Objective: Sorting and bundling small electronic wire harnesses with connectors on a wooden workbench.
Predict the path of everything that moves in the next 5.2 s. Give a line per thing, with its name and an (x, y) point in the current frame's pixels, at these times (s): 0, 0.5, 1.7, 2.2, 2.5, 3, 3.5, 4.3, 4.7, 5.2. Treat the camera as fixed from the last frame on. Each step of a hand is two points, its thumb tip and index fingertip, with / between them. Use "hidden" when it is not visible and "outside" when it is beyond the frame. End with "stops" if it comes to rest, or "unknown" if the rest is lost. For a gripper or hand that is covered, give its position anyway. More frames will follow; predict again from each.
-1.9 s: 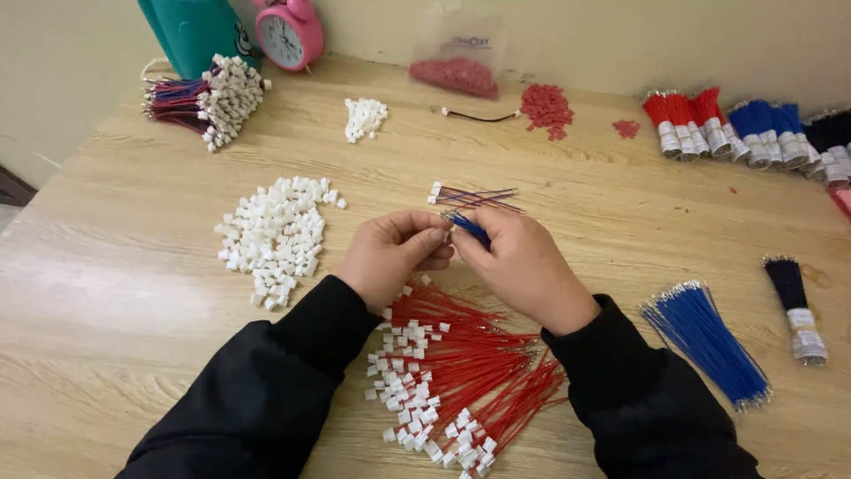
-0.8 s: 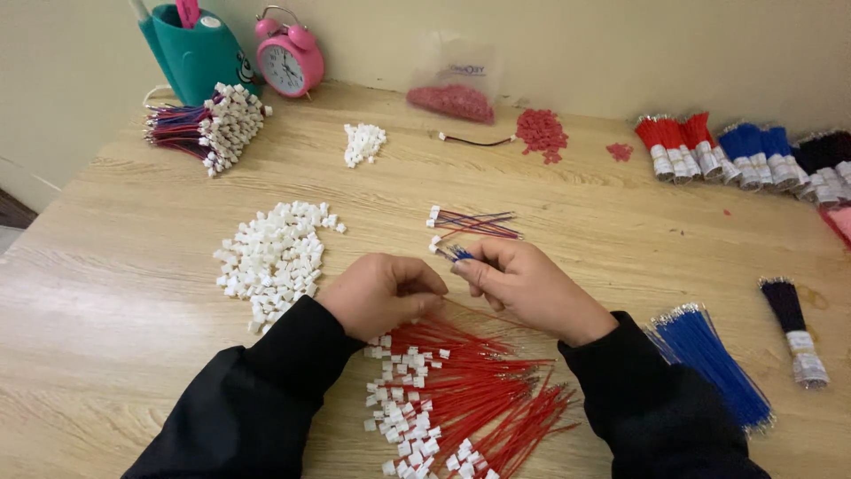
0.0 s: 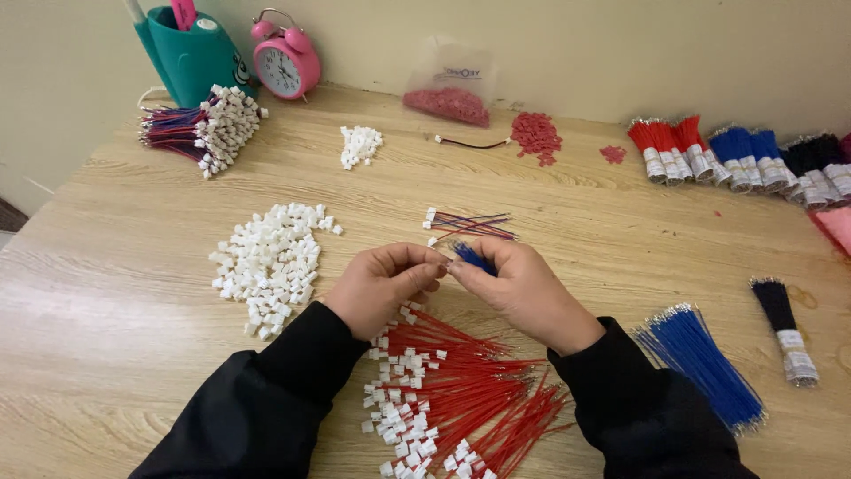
small bunch of blue wires: (475, 258) (478, 259) (468, 262) (484, 227) (451, 273) (447, 275) (451, 274) (463, 268) (470, 264) (476, 258)
red wire lead with white connector: (445, 266) (443, 263) (443, 267) (460, 266) (422, 266) (422, 266) (422, 266) hidden hidden hidden
red wire lead with white connector: hidden hidden hidden hidden hidden hidden (407, 302) (444, 288) (439, 276) (441, 273)
left hand: (435, 270)/(441, 262) (428, 260)/(439, 255) (435, 260)/(442, 260) (430, 256)/(435, 250) (407, 274)/(415, 252) (394, 299)/(394, 292) (396, 300)/(401, 290) (431, 280)/(433, 276) (431, 278)/(435, 271) (427, 273)/(436, 262)
right hand: (454, 264)/(455, 268) (457, 266)/(459, 266) (451, 268)/(461, 276) (479, 231)/(470, 231) (444, 272)/(448, 286) (448, 281)/(448, 295) (447, 283)/(449, 296) (447, 275)/(446, 283) (445, 271)/(445, 270) (447, 264)/(446, 265)

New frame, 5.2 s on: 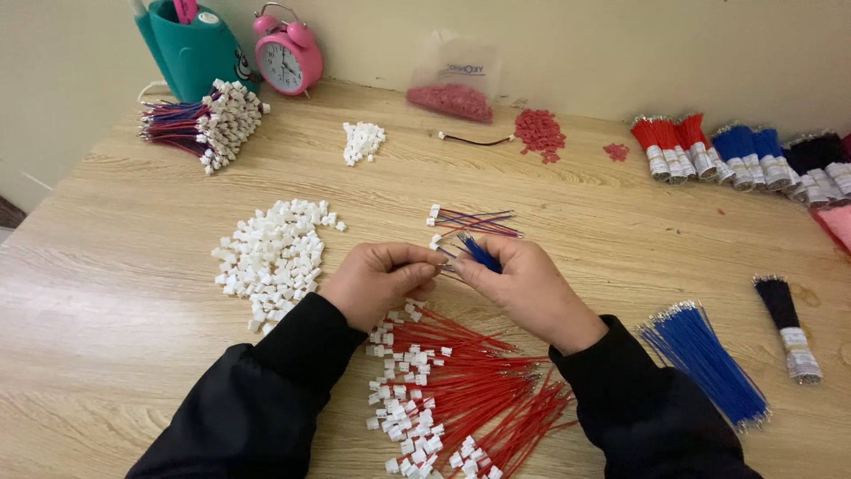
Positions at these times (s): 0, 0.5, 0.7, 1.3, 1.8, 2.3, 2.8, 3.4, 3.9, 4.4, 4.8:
small bunch of blue wires: (483, 255) (478, 258) (476, 259) (475, 259) (472, 259) (468, 262) (535, 198) (474, 256) (460, 264) (470, 261) (475, 259)
red wire lead with white connector: (447, 270) (442, 266) (442, 266) (442, 267) (441, 266) (442, 271) (460, 271) (432, 249) stops
red wire lead with white connector: hidden hidden hidden hidden hidden hidden hidden (432, 322) (436, 266) (443, 271) (447, 316)
left hand: (432, 270)/(441, 260) (429, 267)/(438, 254) (431, 268)/(438, 255) (431, 269)/(439, 255) (432, 270)/(437, 257) (435, 272)/(439, 259) (417, 261)/(427, 240) (426, 315)/(428, 305) (425, 284)/(434, 262) (437, 281)/(440, 273) (432, 310)/(432, 297)
right hand: (453, 261)/(453, 262) (460, 259)/(460, 269) (462, 262)/(464, 271) (459, 261)/(463, 273) (460, 263)/(465, 273) (453, 267)/(463, 278) (509, 205)/(503, 216) (471, 262)/(474, 267) (455, 272)/(454, 284) (454, 270)/(452, 271) (460, 266)/(458, 272)

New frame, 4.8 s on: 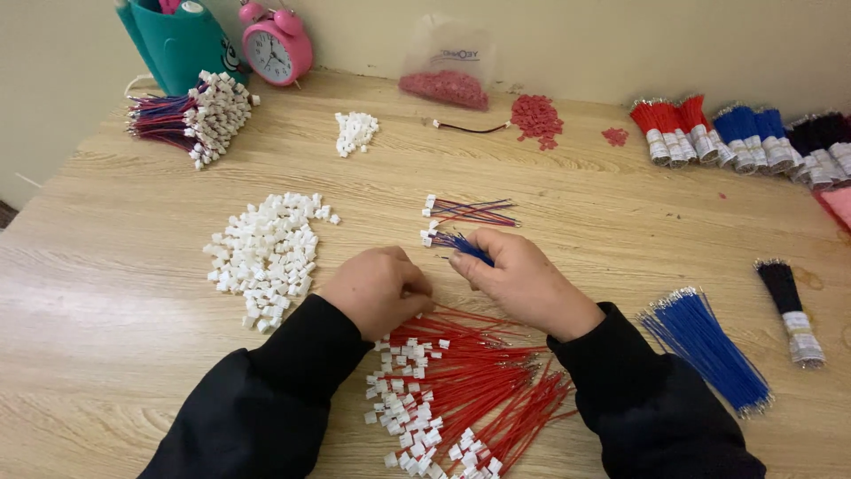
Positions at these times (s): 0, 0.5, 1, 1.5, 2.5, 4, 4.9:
small bunch of blue wires: (472, 250) (471, 251) (473, 250) (473, 249) (475, 246) (464, 250) (453, 260)
red wire lead with white connector: (445, 309) (440, 263) (438, 261) (438, 262) (431, 258) (442, 263) (428, 245)
left hand: (430, 302)/(429, 289) (429, 273)/(434, 267) (427, 251)/(438, 249) (427, 253)/(437, 251) (421, 250)/(432, 250) (435, 253)/(441, 249) (411, 300)/(416, 289)

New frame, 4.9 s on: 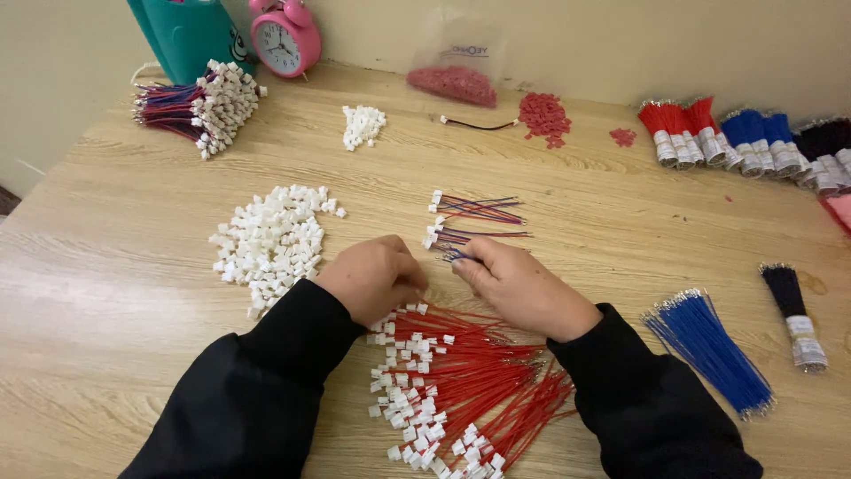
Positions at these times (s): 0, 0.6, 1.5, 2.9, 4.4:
small bunch of blue wires: (459, 257) (460, 251) (484, 247) (470, 246) (457, 291)
red wire lead with white connector: hidden (451, 272) (443, 254) (441, 254) (453, 257)
left hand: (415, 295)/(420, 284) (430, 269)/(435, 261) (433, 258)/(442, 243) (436, 259)/(438, 243) (412, 274)/(423, 262)
right hand: (462, 261)/(462, 272) (460, 256)/(461, 274) (469, 255)/(466, 256) (457, 252)/(462, 256) (455, 309)/(469, 303)

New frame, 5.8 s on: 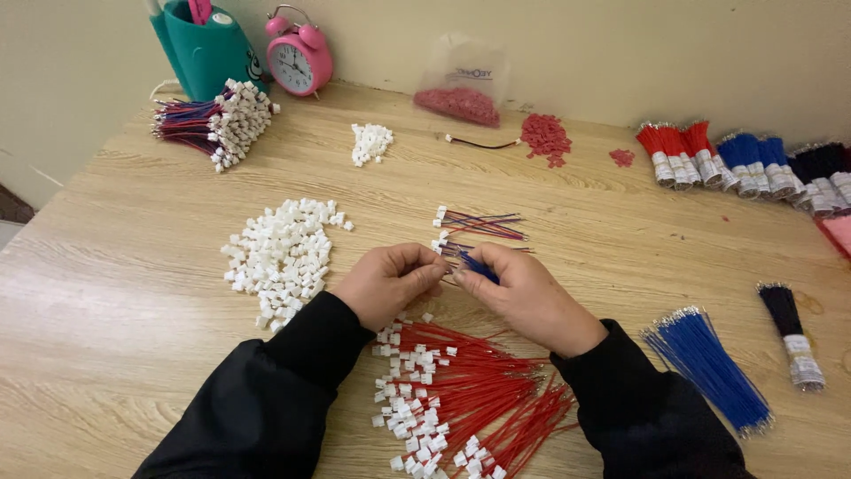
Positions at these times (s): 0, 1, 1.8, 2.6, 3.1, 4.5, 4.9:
small bunch of blue wires: (479, 267) (480, 263) (478, 264) (451, 314) (463, 296) (478, 262) (478, 266)
red wire lead with white connector: hidden hidden hidden hidden (438, 295) (447, 272) (449, 272)
left hand: (442, 271)/(447, 270) (437, 266)/(449, 257) (441, 270)/(450, 258) (434, 261)/(446, 237) (436, 301)/(447, 295) (436, 274)/(444, 261) (438, 275)/(444, 259)
right hand: (463, 273)/(460, 273) (462, 267)/(466, 276) (462, 269)/(465, 275) (445, 324)/(462, 323) (449, 311)/(462, 312) (467, 270)/(465, 271) (467, 274)/(465, 275)

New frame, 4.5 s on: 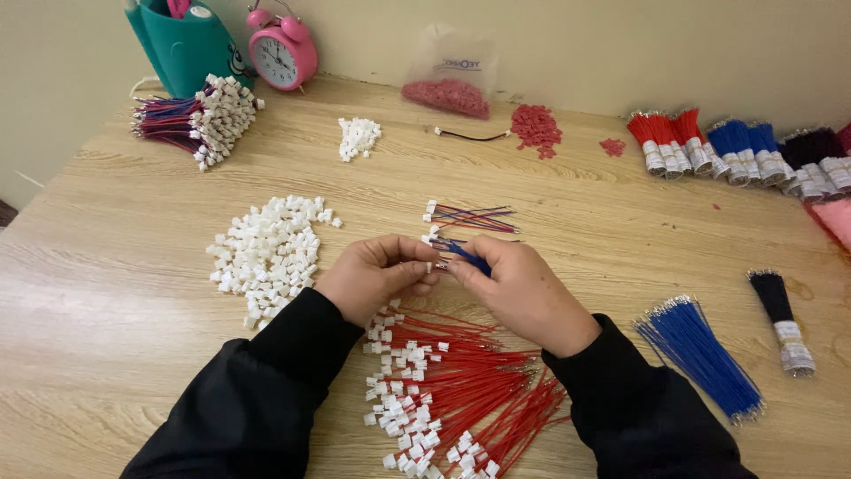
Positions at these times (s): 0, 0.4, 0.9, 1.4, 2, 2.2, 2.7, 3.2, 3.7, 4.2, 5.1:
small bunch of blue wires: (468, 257) (468, 261) (466, 262) (476, 229) (450, 283) (459, 275) (452, 262) (469, 254) (468, 255) (468, 256) (478, 233)
red wire lead with white connector: hidden hidden hidden hidden (412, 285) (432, 276) (442, 276) (446, 275) (440, 266) (438, 264) (458, 275)
left hand: (426, 269)/(434, 256) (428, 271)/(434, 254) (433, 271)/(435, 254) (427, 263)/(428, 246) (408, 265)/(417, 253) (414, 276)/(422, 264) (431, 277)/(432, 264) (429, 268)/(434, 258) (428, 267)/(433, 251) stops
right hand: (457, 265)/(456, 266) (457, 268)/(455, 270) (452, 267)/(453, 272) (466, 235)/(467, 249) (449, 297)/(459, 291) (452, 287)/(465, 281) (453, 271)/(451, 270) (455, 263)/(456, 266) (455, 262)/(455, 270) (452, 263)/(455, 271) (470, 233)/(465, 247)

